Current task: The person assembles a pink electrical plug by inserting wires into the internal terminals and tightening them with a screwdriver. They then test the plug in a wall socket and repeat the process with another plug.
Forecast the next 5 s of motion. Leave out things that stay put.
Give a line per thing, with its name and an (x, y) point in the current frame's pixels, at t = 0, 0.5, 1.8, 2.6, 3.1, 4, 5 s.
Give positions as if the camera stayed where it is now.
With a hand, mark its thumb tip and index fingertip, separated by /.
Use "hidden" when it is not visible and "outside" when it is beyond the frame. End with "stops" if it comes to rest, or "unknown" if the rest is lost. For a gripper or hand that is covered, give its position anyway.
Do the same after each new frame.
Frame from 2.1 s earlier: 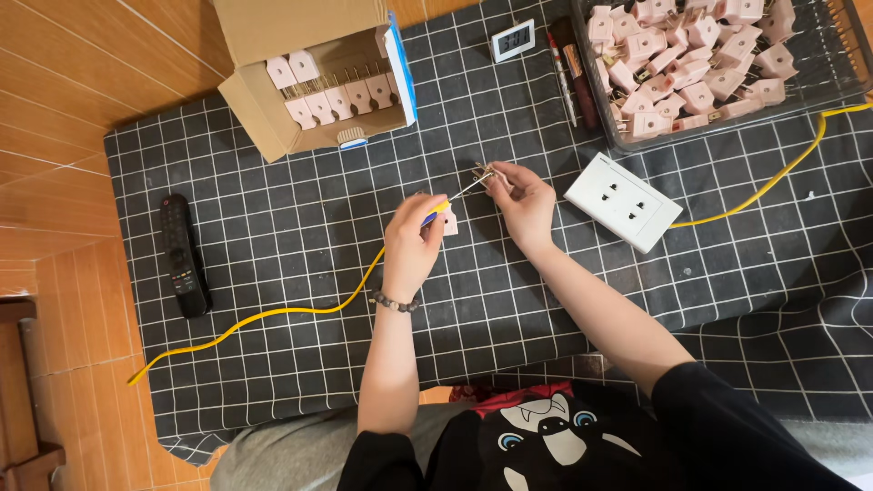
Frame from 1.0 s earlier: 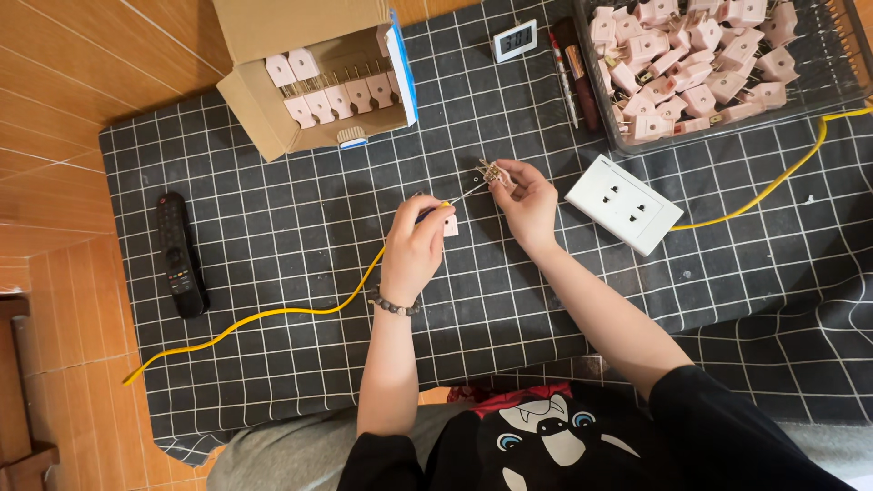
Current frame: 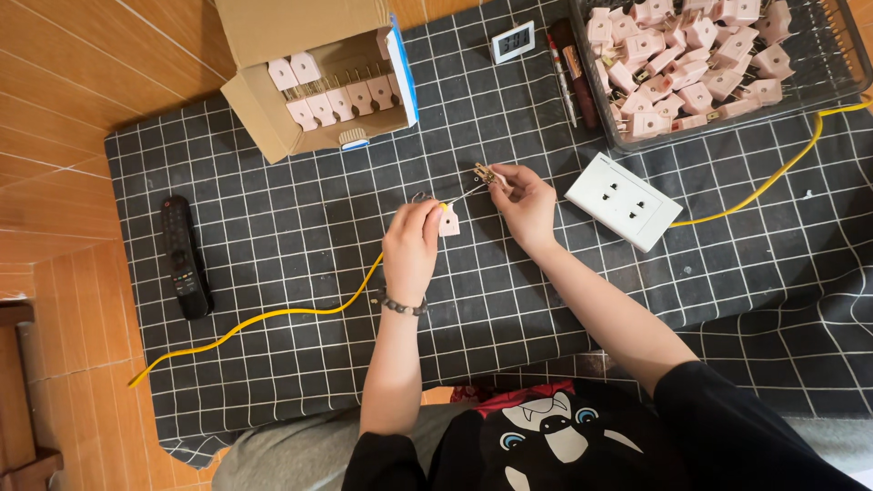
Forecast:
yellow and blue screwdriver: (443, 206) (444, 211) (444, 208) (364, 199) stops
yellow cable with stripped wire ends: (293, 311) (293, 311) (293, 311) (293, 311) (287, 315) (287, 299) (312, 273)
pink plug housing half: (501, 180) (503, 177) (503, 175) (514, 168) (520, 165) hidden (525, 180)
brass plug pin with screw terminal: (486, 175) (488, 172) (489, 170) (491, 164) (491, 165) (495, 191) (473, 207)
left hand: (438, 210)/(438, 201) (442, 211)/(436, 206) (447, 208)/(438, 192) (362, 202)/(355, 196) (416, 210)/(405, 204) (398, 196)/(392, 195) (468, 215)/(464, 206)
right hand: (492, 184)/(494, 164) (494, 182)/(498, 161) (494, 180)/(500, 161) (515, 172)/(509, 157) (507, 184)/(497, 169) (503, 174)/(502, 172) (472, 207)/(468, 196)

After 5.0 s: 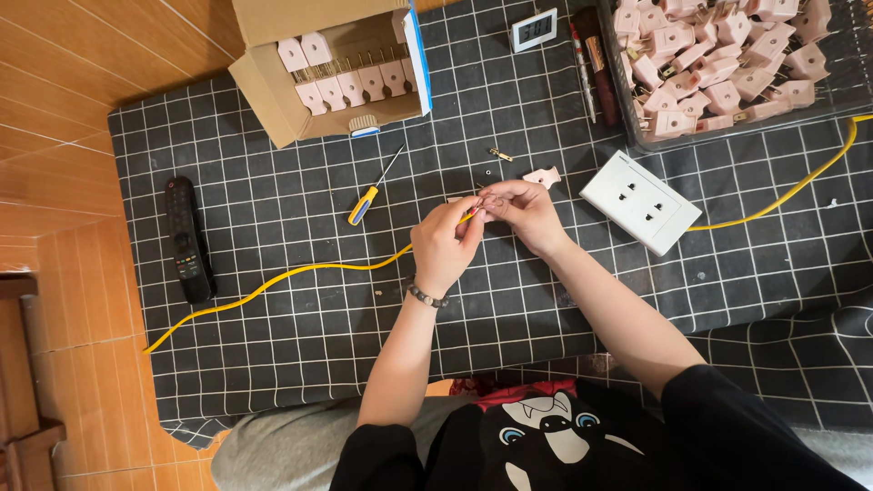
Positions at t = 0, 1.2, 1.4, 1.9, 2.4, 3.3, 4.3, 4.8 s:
yellow cable with stripped wire ends: (321, 266) (321, 273) (320, 274) (318, 281) (317, 287) (314, 296) (313, 290) (320, 287)
brass plug pin with screw terminal: (486, 202) (486, 195) (486, 194) (486, 206) (480, 215) (479, 225) (486, 205) (492, 194)
left hand: (481, 211)/(478, 201) (469, 205)/(469, 210) (468, 205)/(467, 210) (471, 212)/(464, 202) (457, 209)/(466, 206) (465, 218)/(462, 224) (453, 205)/(455, 204) (373, 213)/(368, 193)
right hand: (485, 202)/(481, 190) (493, 192)/(489, 187) (490, 197)/(491, 189) (482, 209)/(486, 202) (478, 218)/(482, 211) (474, 227)/(471, 220) (480, 209)/(482, 202) (491, 192)/(493, 185)

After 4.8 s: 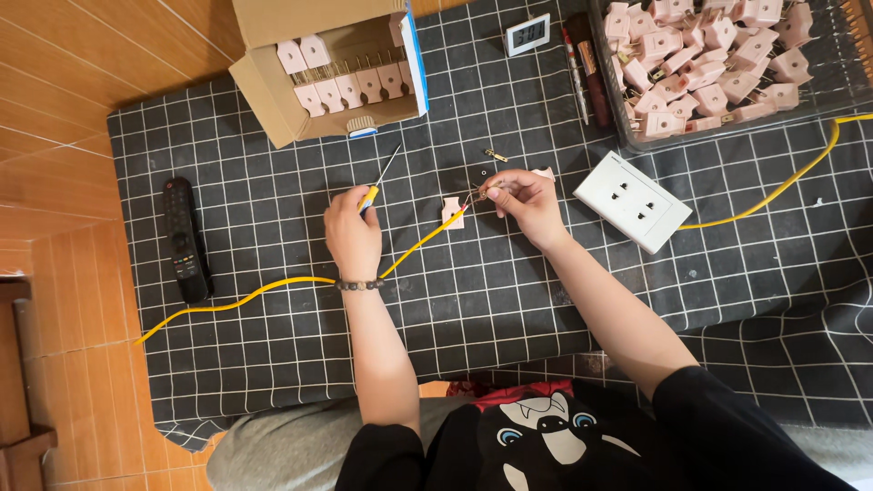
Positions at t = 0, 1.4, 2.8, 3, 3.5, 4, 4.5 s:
yellow and blue screwdriver: (374, 190) (421, 213) (417, 214) (419, 211) (442, 232) (414, 212) (416, 209)
left hand: (370, 211)/(365, 191) (418, 212)/(412, 210) (411, 201)/(409, 201) (416, 206)/(413, 201) (435, 214)/(436, 197) (406, 193)/(397, 199) (408, 190)/(397, 206)
right hand: (486, 189)/(488, 182) (484, 191)/(485, 187) (480, 196)/(479, 188) (480, 197)/(481, 188) (473, 202)/(474, 194) (484, 189)/(484, 182) (482, 192)/(482, 185)

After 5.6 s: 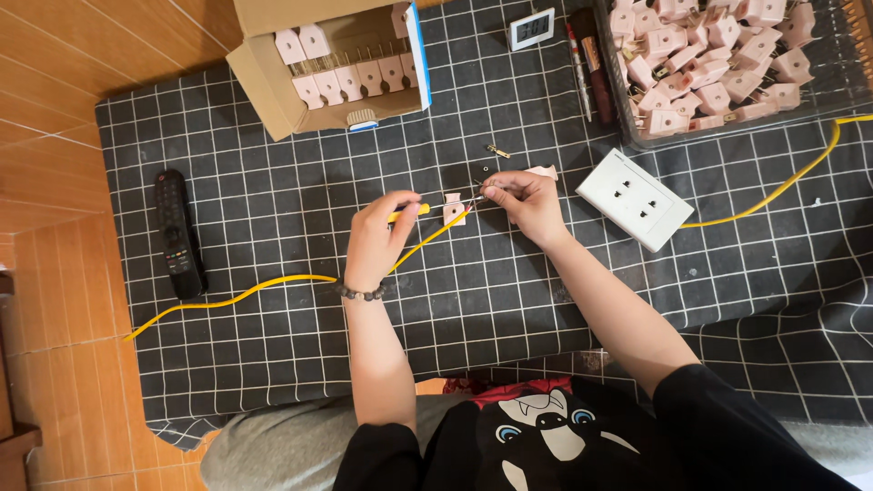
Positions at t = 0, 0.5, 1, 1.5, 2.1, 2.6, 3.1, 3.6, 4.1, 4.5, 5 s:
yellow and blue screwdriver: (424, 207) (427, 209) (427, 212) (390, 171) (379, 186) stops
brass plug pin with screw terminal: (487, 190) (488, 190) (490, 191) (484, 184) (478, 197) (490, 204) (493, 208) (496, 208) stops
brass plug pin with screw terminal: (499, 151) (499, 151) (499, 151) (499, 151) (499, 151) (499, 151) (497, 158) (484, 188) (484, 195) stops
left hand: (415, 205)/(420, 199) (420, 214)/(432, 201) (418, 210)/(429, 193) (412, 184)/(404, 175) (464, 196)/(467, 191) (470, 203)/(473, 200) (474, 208)/(479, 206) stops
right hand: (486, 189)/(486, 182) (485, 190)/(486, 183) (484, 189)/(486, 184) (489, 183)/(490, 178) (482, 200)/(481, 195) (502, 167)/(510, 134) (507, 160)/(510, 162) (495, 187)/(494, 180) (491, 198)/(484, 184) (489, 196)/(487, 190) (494, 187)/(491, 185)

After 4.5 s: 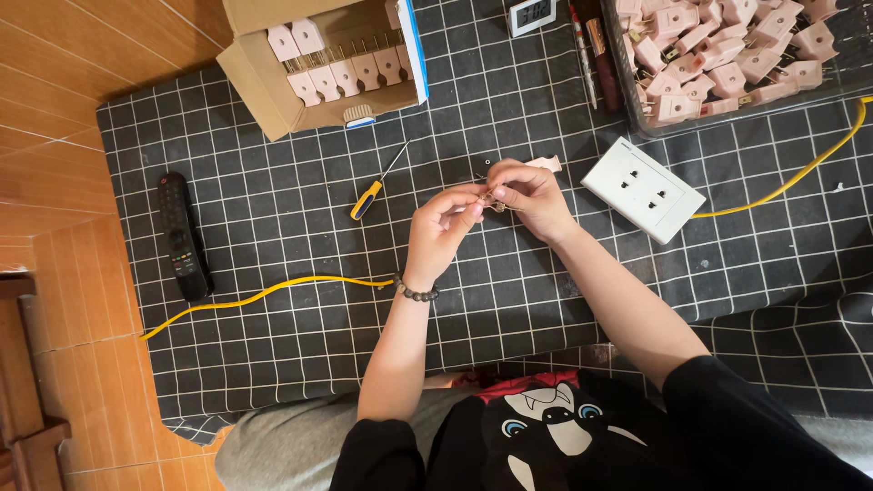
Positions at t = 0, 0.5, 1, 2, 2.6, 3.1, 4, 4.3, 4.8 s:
left hand: (481, 205)/(485, 200) (479, 205)/(481, 203) (474, 203)/(477, 204) (470, 201)/(473, 201) (476, 204)/(479, 209) (481, 209)/(482, 213) (476, 204)/(479, 208) (479, 206)/(480, 208) (414, 185)/(413, 183)
right hand: (490, 192)/(487, 185) (495, 181)/(492, 180) (491, 183)/(489, 178) (487, 203)/(487, 188) (486, 215)/(487, 201) (490, 202)/(491, 188) (488, 203)/(489, 194) (490, 194)/(491, 183) (492, 183)/(493, 175)

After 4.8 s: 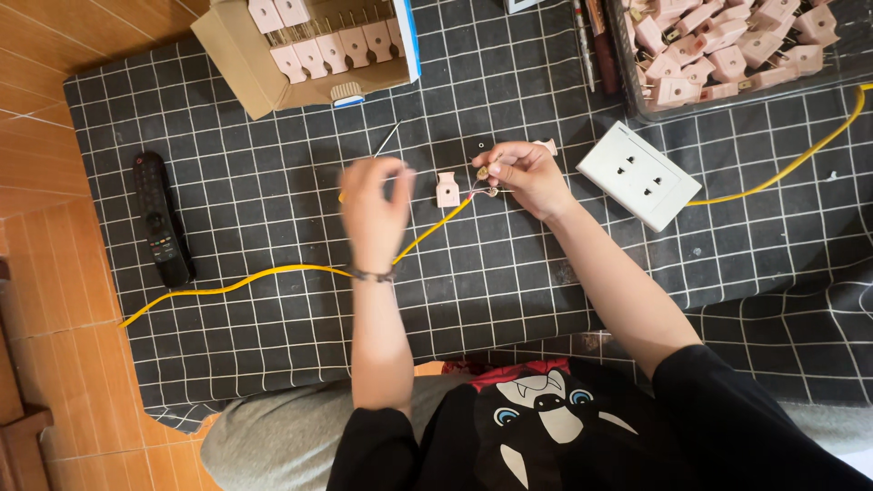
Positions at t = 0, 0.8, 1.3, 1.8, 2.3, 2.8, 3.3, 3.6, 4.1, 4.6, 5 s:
yellow and blue screwdriver: (374, 158) (410, 186) (413, 188) (408, 192) (409, 193) (411, 192) (410, 192) (410, 190) (377, 171) (365, 168) (365, 168)
brass plug pin with screw terminal: (495, 191) (495, 192) (495, 193) (491, 198) (491, 197) (490, 198) (489, 194) (490, 197) (488, 190) (500, 192) (467, 153)
brass plug pin with screw terminal: (483, 172) (480, 171) (480, 174) (475, 176) (475, 175) (475, 176) (475, 174) (475, 175) (476, 174) (490, 170) (444, 132)
left hand: (406, 169)/(405, 166) (400, 179)/(398, 177) (408, 185)/(404, 181) (404, 193)/(402, 187) (409, 192)/(411, 180) (407, 195)/(417, 180) (408, 188)/(408, 182) (411, 190)/(410, 187) (377, 171)/(371, 167) (477, 198)/(471, 193) (441, 173)/(438, 174)
right hand: (487, 168)/(487, 159) (485, 164)/(485, 155) (484, 166)/(483, 154) (475, 174)/(476, 163) (477, 170)/(478, 162) (475, 172)/(475, 162) (477, 167)/(477, 159) (475, 171)/(475, 163) (481, 164)/(480, 156) (493, 162)/(492, 151) (525, 174)/(517, 126)

